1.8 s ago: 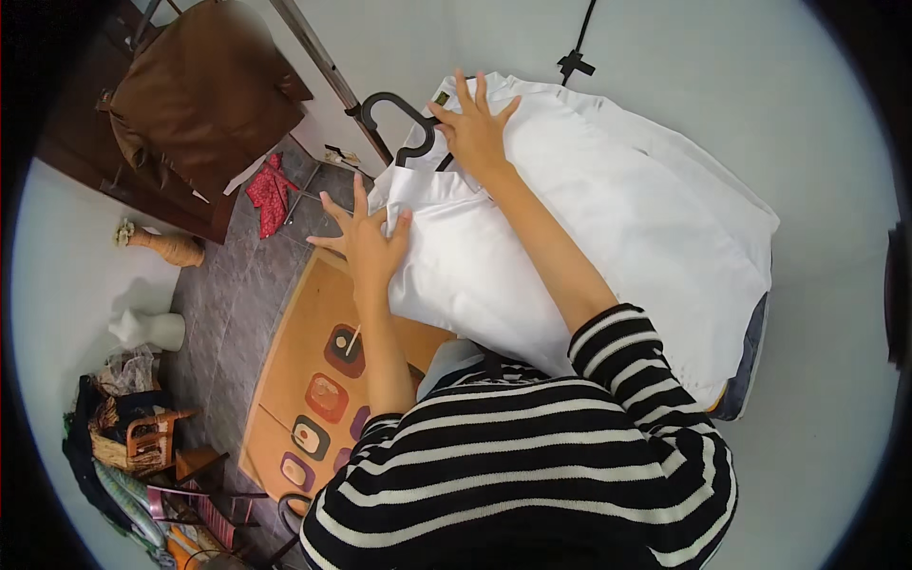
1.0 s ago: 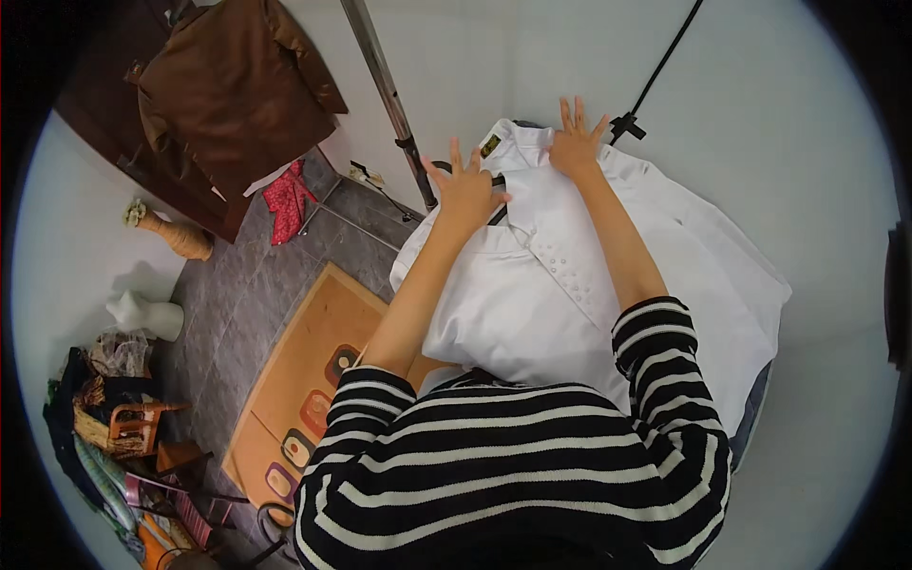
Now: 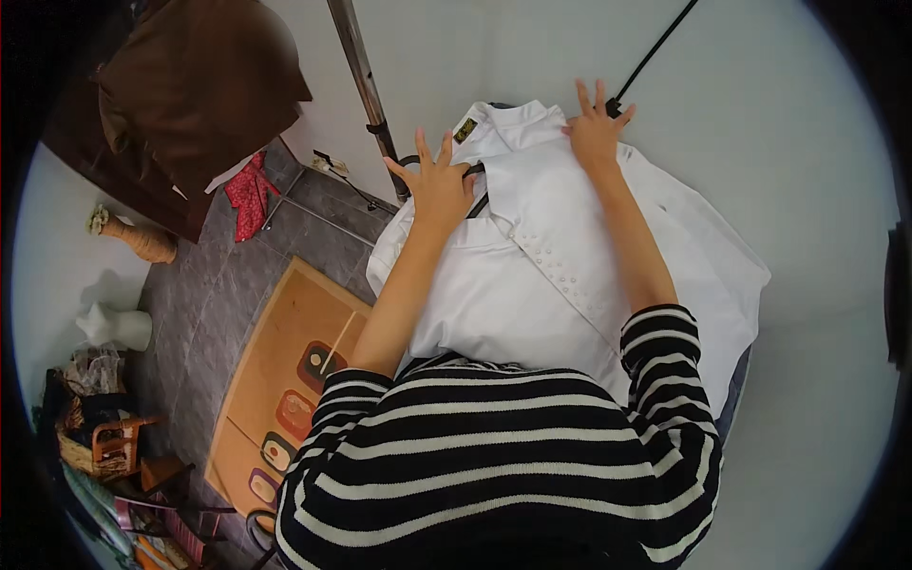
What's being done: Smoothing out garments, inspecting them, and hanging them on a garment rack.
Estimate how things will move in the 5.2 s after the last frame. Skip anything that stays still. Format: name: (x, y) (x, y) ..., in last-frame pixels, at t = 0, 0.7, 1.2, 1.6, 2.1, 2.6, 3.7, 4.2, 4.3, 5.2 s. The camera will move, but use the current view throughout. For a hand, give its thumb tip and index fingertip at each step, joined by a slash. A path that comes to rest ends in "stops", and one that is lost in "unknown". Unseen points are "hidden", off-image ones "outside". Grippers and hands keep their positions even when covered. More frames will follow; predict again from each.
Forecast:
white embroidered jacket: (570, 254) (569, 279) (599, 262) (589, 257) (605, 262) (595, 265) (592, 290) (571, 285) (571, 285) (567, 266)
black plastic hanger: (475, 171) (482, 154) (470, 157) (467, 139) stops
left hand: (469, 180)/(468, 172) (473, 163)/(472, 157) (471, 137)/(469, 127) (538, 205)/(552, 165) (562, 188)/(567, 187) (499, 229)/(512, 220) (484, 224)/(510, 209) unknown
right hand: (572, 130)/(578, 132) (567, 226)/(576, 234) (550, 257)/(543, 249) (699, 236)/(695, 207) (736, 250)/(737, 244) (680, 312)/(697, 293) (681, 406)/(690, 390) (652, 359)/(666, 339) (641, 350)/(654, 328) (435, 304)/(432, 273)

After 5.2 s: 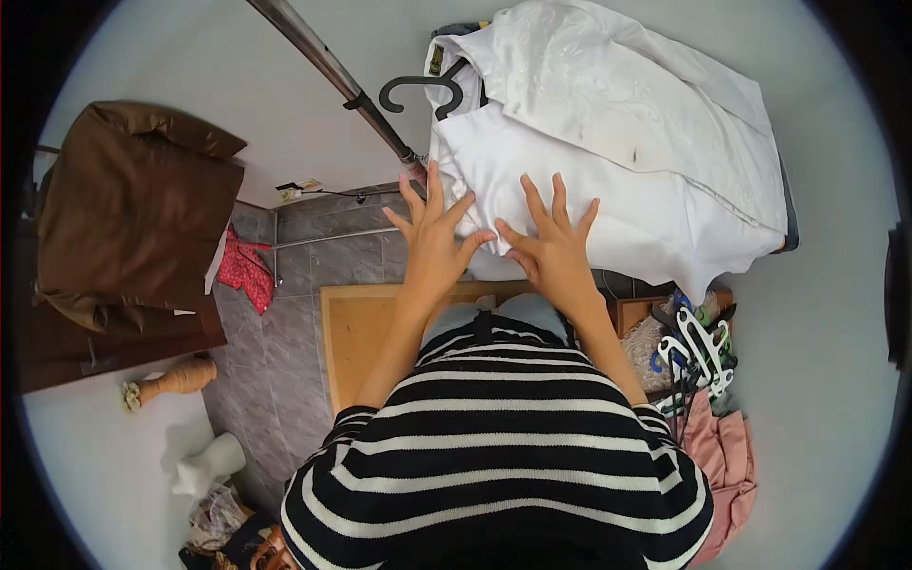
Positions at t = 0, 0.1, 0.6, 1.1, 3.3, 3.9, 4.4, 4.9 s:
white embroidered jacket: (606, 157) (604, 153) (608, 151) (611, 151) (613, 144) (642, 159) (654, 160) (617, 149)
left hand: (494, 239)/(472, 198) (495, 233)/(474, 194) (490, 212)/(478, 170) (483, 215)/(478, 201) (542, 112)/(538, 88) (640, 176)/(628, 174) (663, 163)/(669, 142) (712, 241)/(703, 234)
right hand: (514, 256)/(496, 229) (512, 249)/(498, 226) (514, 213)/(501, 198) (514, 208)/(502, 191) (557, 218)/(579, 192) (624, 223)/(650, 193) (729, 254)/(737, 231) (706, 246)/(717, 233)

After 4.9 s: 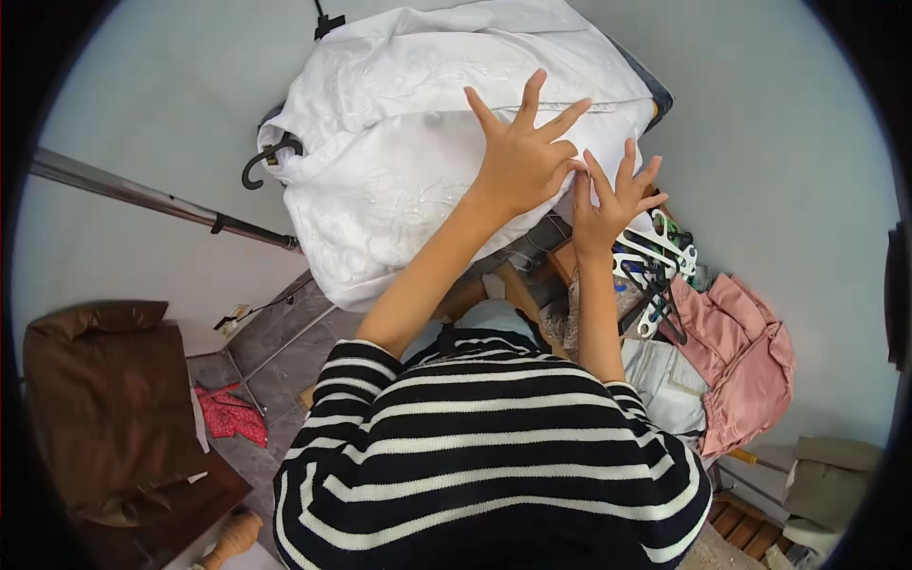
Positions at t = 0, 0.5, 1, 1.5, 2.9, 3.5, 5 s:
white embroidered jacket: (449, 142) (456, 142) (464, 140) (467, 153) (445, 155) (444, 157) (450, 152)
left hand: (576, 165)/(564, 164) (565, 102)/(562, 104) (461, 134)/(435, 96) (371, 208)/(324, 208) (354, 182)/(345, 176) stops
right hand: (577, 172)/(579, 154) (611, 196)/(612, 188) (612, 114)/(594, 94) (588, 83)/(574, 70) (364, 176)/(353, 164) (370, 174)/(358, 163) (374, 156)/(367, 151)

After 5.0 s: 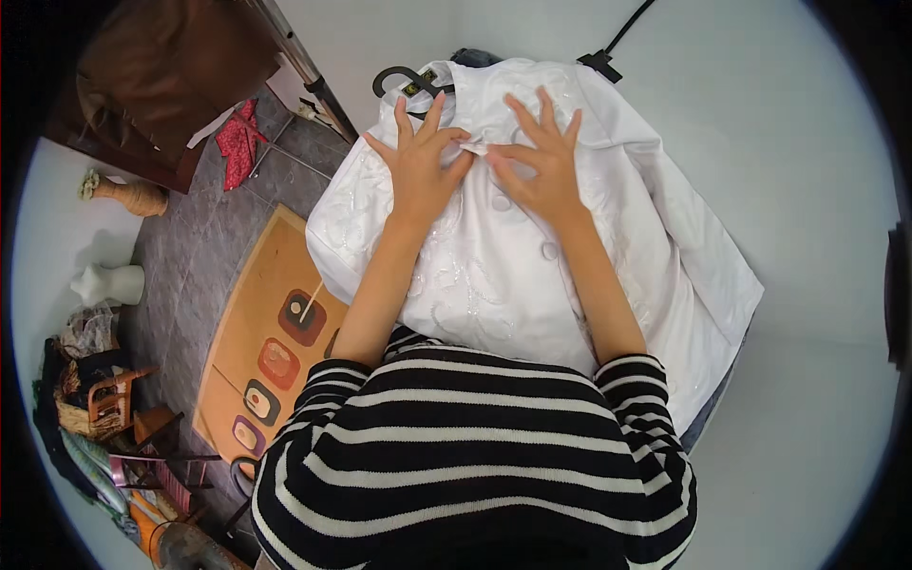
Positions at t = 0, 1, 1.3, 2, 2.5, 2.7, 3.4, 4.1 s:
left hand: (465, 155)/(471, 140) (499, 229)/(484, 221) (502, 236)/(487, 224) (508, 233)/(500, 215) (502, 227)/(496, 209) (502, 224)/(498, 205) (498, 209)/(486, 206) (503, 211)/(491, 206)
right hand: (490, 161)/(492, 152) (518, 225)/(506, 208) (521, 229)/(514, 221) (534, 233)/(522, 223) (519, 224)/(516, 220) (529, 215)/(529, 214) (514, 224)/(516, 201) (525, 215)/(525, 201)

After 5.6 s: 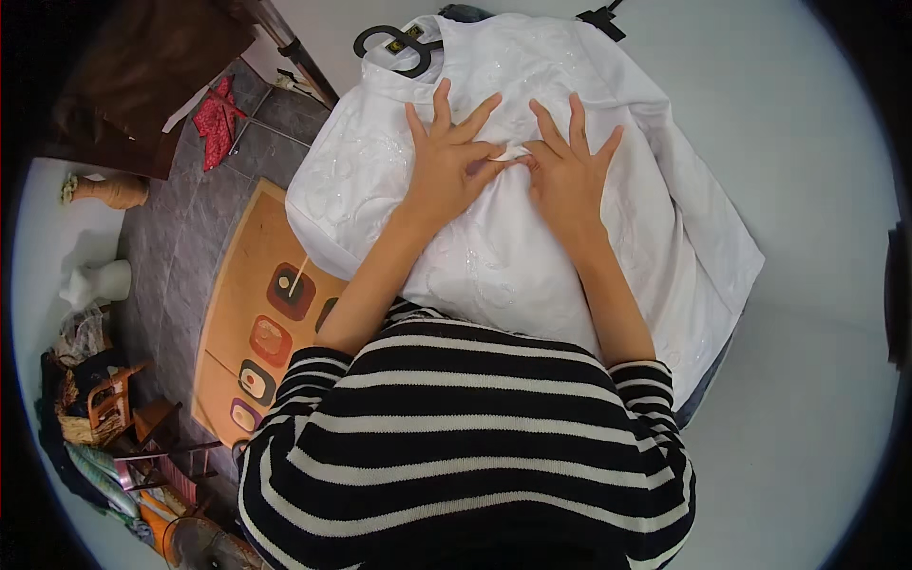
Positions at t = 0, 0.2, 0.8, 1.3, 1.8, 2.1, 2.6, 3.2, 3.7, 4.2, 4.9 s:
white embroidered jacket: (520, 214) (522, 216) (522, 215) (525, 210) (534, 205) (537, 208) (543, 211) (545, 216) (543, 217) (548, 213) (571, 197)
left hand: (503, 165)/(501, 157) (512, 170)/(503, 162) (500, 165)/(502, 146) (498, 163)/(505, 147) (513, 168)/(515, 148) (515, 178)/(520, 159) (523, 190)/(543, 185) (534, 209)/(564, 201) (541, 214)/(542, 209) (538, 220)/(536, 207) (540, 207)/(543, 189)
right hand: (534, 158)/(529, 156) (537, 159)/(529, 154) (530, 157)/(523, 152) (557, 197)/(546, 165) (589, 215)/(593, 207) (585, 226)/(590, 206) (584, 232)/(563, 218) (558, 227)/(565, 210) (550, 221)/(560, 204) (564, 215)/(563, 206) (600, 211)/(601, 195)

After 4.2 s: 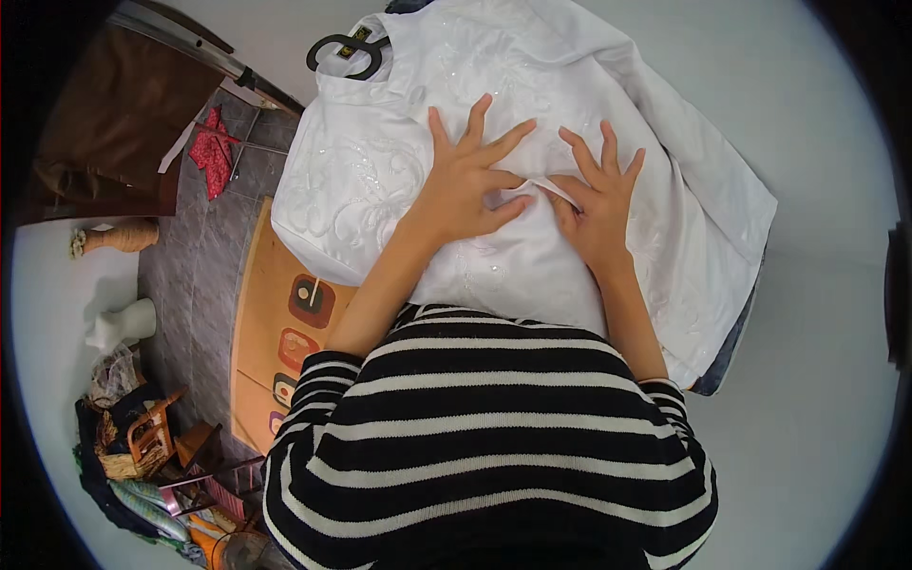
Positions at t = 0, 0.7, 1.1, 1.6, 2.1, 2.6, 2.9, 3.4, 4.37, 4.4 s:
white embroidered jacket: (534, 192) (553, 173) (574, 165) (572, 169) (532, 182) (508, 187) (495, 187) (428, 215) (209, 432) (207, 440)
black plastic hanger: (375, 53) (375, 53) (375, 53) (375, 53) (375, 53) (375, 53) (380, 55) (285, 66) (131, 404) (132, 410)
left hand: (525, 202)/(521, 189) (523, 189)/(523, 169) (600, 80)/(593, 29) (582, 97)/(562, 53) unknown
right hand: (552, 192)/(549, 183) (586, 183)/(585, 166) (663, 107)/(682, 73) (656, 176)/(666, 142) (681, 210)/(688, 184) (408, 76)/(392, 58) (393, 66)/(395, 54) (280, 77)/(294, 57) (142, 415)/(136, 400) (146, 420)/(139, 406)

